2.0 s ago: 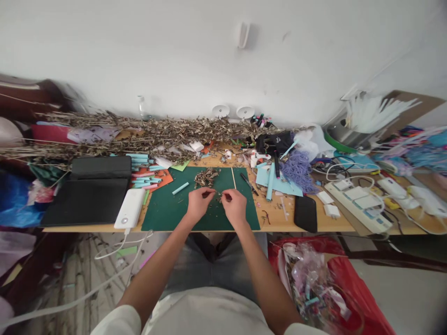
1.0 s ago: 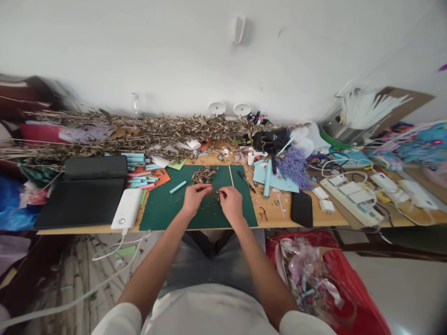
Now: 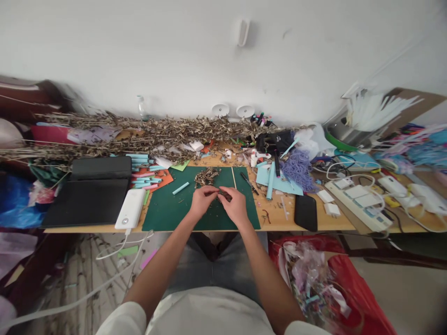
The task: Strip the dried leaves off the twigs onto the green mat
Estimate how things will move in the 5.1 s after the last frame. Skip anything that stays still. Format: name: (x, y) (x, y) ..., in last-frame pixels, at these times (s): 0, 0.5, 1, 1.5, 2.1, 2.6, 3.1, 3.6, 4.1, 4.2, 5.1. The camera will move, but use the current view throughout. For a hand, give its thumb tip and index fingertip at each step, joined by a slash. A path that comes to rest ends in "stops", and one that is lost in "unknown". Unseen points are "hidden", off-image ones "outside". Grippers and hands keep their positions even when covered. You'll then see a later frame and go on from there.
small dried twig: hidden hidden hidden hidden (223, 169) (214, 186) (213, 189) (215, 190) stops
left hand: (218, 193)/(219, 191) (219, 194)/(219, 190) (209, 191)/(214, 187) (209, 185)/(205, 172) (206, 177)/(205, 169) (214, 187)/(215, 184) (214, 188)/(214, 187) (214, 191)/(216, 189) (217, 192)/(216, 189) stops
right hand: (220, 194)/(218, 188) (222, 194)/(218, 193) (223, 194)/(220, 197) (222, 174)/(216, 165) (227, 171)/(224, 170) (216, 189)/(213, 186) (213, 195)/(209, 192) (218, 190)/(216, 190) stops

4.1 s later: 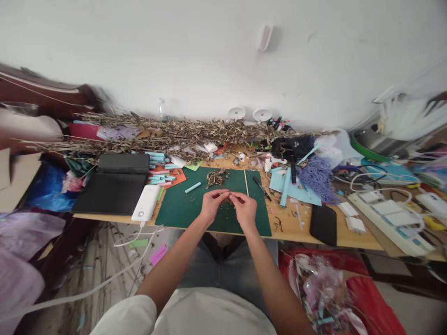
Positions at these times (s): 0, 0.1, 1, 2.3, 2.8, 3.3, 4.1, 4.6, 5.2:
right hand: (231, 195)/(229, 195) (233, 194)/(231, 194) (232, 195)/(229, 193) (236, 197)/(234, 199) (233, 198)/(229, 197) (238, 198)/(234, 197) (235, 197)/(231, 196) (239, 191)/(238, 190) (234, 196)/(230, 195)

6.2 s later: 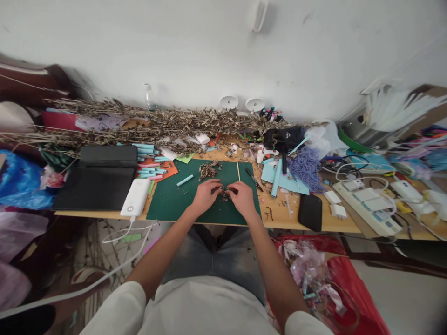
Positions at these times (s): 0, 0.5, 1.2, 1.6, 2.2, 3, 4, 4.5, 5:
small dried twig: hidden (202, 171) (216, 176) (219, 182) stops
left hand: (219, 189)/(223, 187) (202, 177)/(204, 176) (215, 181)/(216, 179) (219, 185)/(219, 182) (218, 185)/(222, 180) (219, 184)/(219, 181) (222, 187)/(222, 185) stops
right hand: (229, 189)/(226, 189) (224, 184)/(223, 183) (218, 179)/(216, 174) (221, 182)/(220, 181) (223, 182)/(222, 183) (220, 182)/(220, 182) (222, 186)/(220, 185) (226, 187)/(223, 182) (228, 187)/(224, 186)

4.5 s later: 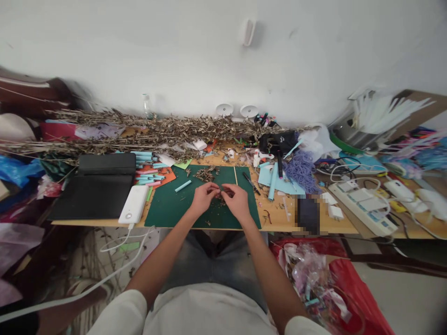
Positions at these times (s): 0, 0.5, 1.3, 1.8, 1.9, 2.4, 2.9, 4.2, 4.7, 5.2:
small dried twig: hidden hidden hidden hidden hidden hidden hidden (216, 172) (216, 185) (220, 186)
left hand: (220, 190)/(220, 188) (217, 191)/(220, 190) (221, 193)/(221, 192) (219, 203)/(222, 197) (219, 217)/(221, 199) (212, 202)/(214, 189) (206, 186)/(208, 181) (215, 172)/(217, 169) (216, 189)/(216, 185) (219, 187)/(219, 184)
right hand: (224, 191)/(221, 187) (226, 192)/(222, 191) (223, 192)/(221, 193) (230, 192)/(226, 194) (231, 191)/(227, 192) (230, 187)/(224, 184) (221, 192)/(220, 193) (218, 176)/(218, 173) (218, 187)/(218, 182) (221, 188)/(222, 187)

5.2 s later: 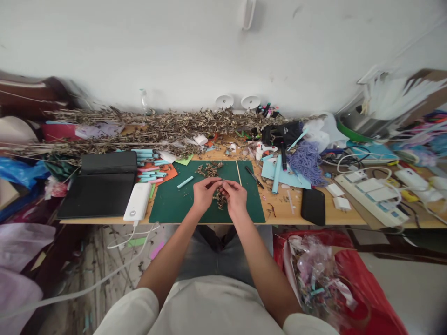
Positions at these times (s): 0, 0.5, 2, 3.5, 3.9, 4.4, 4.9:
left hand: (221, 183)/(221, 179) (215, 180)/(218, 176) (221, 184)/(223, 182) (224, 185)/(225, 182) (221, 186)/(223, 184) (211, 183)/(212, 177) (206, 174)/(208, 168)
right hand: (223, 183)/(224, 183) (222, 182)/(219, 179) (227, 186)/(224, 182) (227, 187)/(223, 180) (229, 184)/(225, 183) (226, 174)/(223, 173) (222, 165)/(217, 166)

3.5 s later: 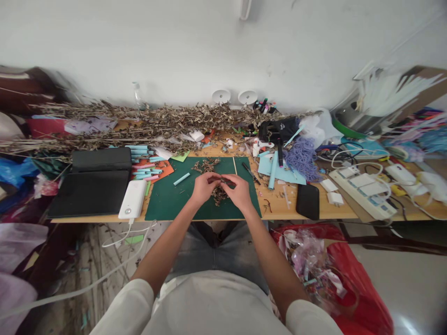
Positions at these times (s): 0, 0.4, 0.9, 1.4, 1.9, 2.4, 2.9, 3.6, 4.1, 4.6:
small dried twig: hidden hidden hidden (214, 161) (216, 164) (219, 174) stops
left hand: (221, 181)/(221, 178) (218, 183)/(219, 180) (208, 180)/(208, 174) (203, 171)/(204, 165) (216, 165)/(217, 162) (219, 176)/(219, 171) (218, 174)/(217, 175) (220, 176)/(219, 174) stops
right hand: (223, 183)/(220, 177) (225, 180)/(222, 179) (223, 171)/(219, 169) (219, 162)/(213, 162) (219, 167)/(216, 163) (222, 175)/(220, 174) (219, 177)/(216, 176) (222, 177)/(218, 176) stops

